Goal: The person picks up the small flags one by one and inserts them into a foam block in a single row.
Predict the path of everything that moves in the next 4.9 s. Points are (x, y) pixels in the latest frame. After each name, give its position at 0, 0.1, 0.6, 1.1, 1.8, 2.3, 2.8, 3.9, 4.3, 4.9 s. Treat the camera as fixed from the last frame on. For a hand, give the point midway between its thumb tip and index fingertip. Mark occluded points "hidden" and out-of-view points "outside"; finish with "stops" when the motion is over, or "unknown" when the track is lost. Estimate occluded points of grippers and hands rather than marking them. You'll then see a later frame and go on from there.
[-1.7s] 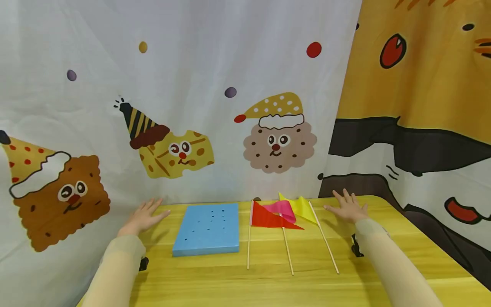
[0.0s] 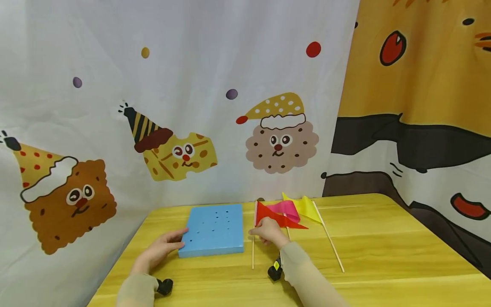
red flag on a stick: (264, 213) (264, 213) (265, 213) (264, 213) (264, 211) (261, 196) (247, 189) (189, 170) (190, 170) (191, 179)
right hand: (256, 235) (255, 236) (254, 239) (257, 239) (263, 233) (262, 213) (251, 197) (204, 193) (200, 192) (200, 192)

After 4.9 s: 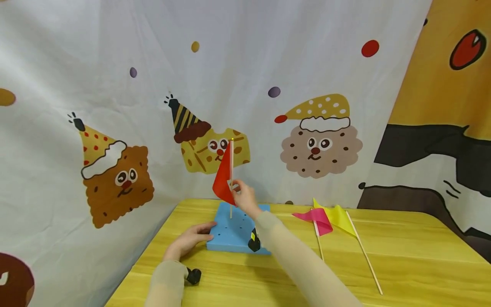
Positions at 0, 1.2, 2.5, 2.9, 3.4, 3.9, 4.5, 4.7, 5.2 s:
red flag on a stick: (225, 174) (224, 163) (220, 168) stops
right hand: (232, 188) (231, 190) (237, 195) (281, 201) (317, 221) (324, 247) (325, 251) (325, 250) (325, 238)

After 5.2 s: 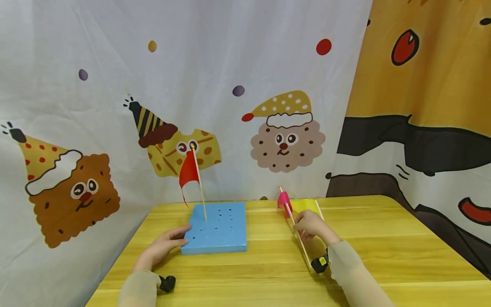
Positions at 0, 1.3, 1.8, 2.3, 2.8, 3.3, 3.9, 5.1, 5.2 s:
pink flag on a stick: (285, 203) (255, 163) (235, 155) (218, 157) (214, 157) (213, 160) (213, 161) (214, 164) (214, 164)
right hand: (296, 229) (268, 193) (244, 185) (225, 185) (217, 185) (216, 187) (216, 188) (216, 193) (216, 193)

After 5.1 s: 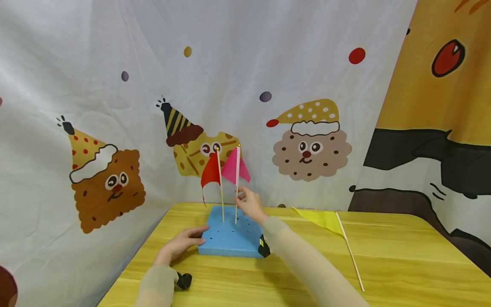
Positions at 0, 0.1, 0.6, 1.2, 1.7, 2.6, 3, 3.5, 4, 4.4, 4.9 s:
yellow flag on a stick: (330, 221) (330, 221) (330, 221) (330, 221) (330, 221) (349, 222) (348, 220) (346, 219) (343, 221) (342, 221) (341, 216)
right hand: (236, 195) (235, 196) (261, 196) (317, 211) (348, 227) (356, 253) (357, 254) (353, 250) (348, 241) (346, 239) (345, 231)

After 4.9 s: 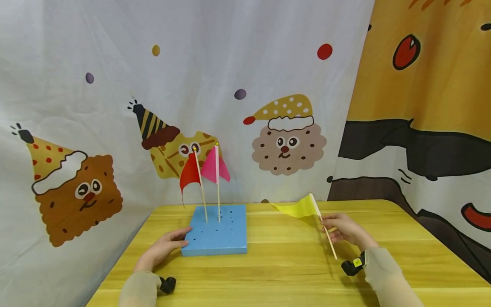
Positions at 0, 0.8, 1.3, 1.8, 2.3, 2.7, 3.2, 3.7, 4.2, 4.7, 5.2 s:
yellow flag on a stick: (306, 206) (305, 181) (296, 180) (284, 177) (265, 166) (250, 157) (234, 157) (228, 158) (228, 157) (225, 159) (224, 162)
right hand: (323, 221) (320, 198) (310, 199) (294, 200) (274, 192) (258, 184) (242, 184) (235, 184) (234, 184) (231, 185) (232, 188)

